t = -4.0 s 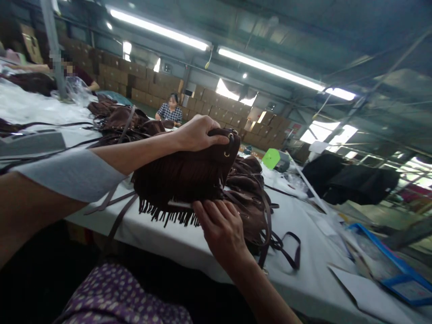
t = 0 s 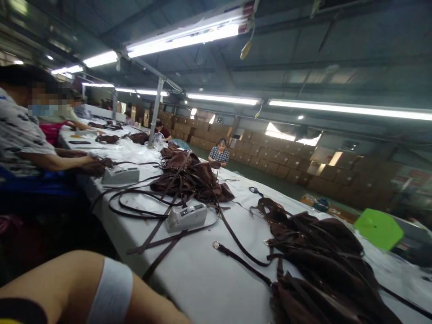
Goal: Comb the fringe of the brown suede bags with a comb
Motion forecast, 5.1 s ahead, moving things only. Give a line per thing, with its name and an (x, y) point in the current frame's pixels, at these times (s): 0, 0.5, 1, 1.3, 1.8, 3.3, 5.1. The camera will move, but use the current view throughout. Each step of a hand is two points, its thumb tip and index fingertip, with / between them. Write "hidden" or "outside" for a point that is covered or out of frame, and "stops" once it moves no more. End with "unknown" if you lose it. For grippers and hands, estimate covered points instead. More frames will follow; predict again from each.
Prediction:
brown suede fringed bag: (317, 304) (317, 304) (317, 304) (317, 304) outside outside outside

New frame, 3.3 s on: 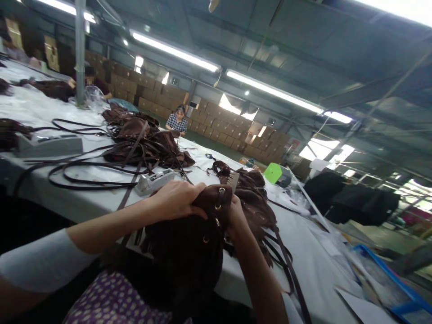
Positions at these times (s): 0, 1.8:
brown suede fringed bag: (188, 241) (171, 241)
left hand: (206, 213)/(206, 190) (189, 199)/(183, 205)

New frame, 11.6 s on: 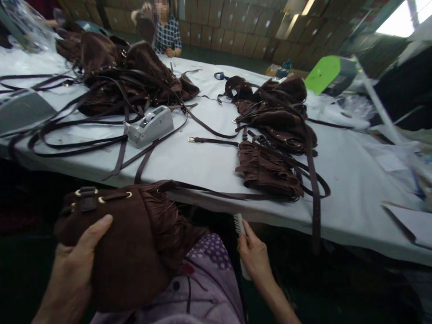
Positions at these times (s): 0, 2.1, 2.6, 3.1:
brown suede fringed bag: (125, 245) hidden (123, 232) (166, 217)
white comb: (242, 241) hidden (207, 224) (218, 219)
right hand: (242, 233)/(241, 218) (222, 253)/(211, 237) (180, 200)/(176, 180) (202, 183)/(208, 167)

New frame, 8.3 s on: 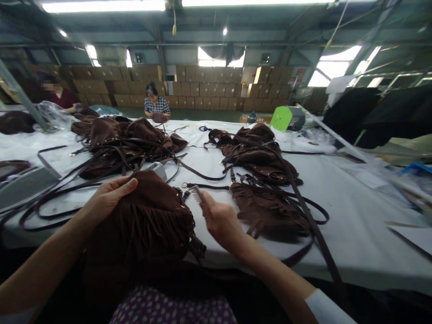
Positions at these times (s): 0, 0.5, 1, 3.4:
white comb: (198, 197) (221, 252) (186, 246) (193, 291)
right hand: (202, 210)/(196, 194) (219, 229)/(218, 232) (187, 221)/(183, 225) (201, 314)/(192, 286)

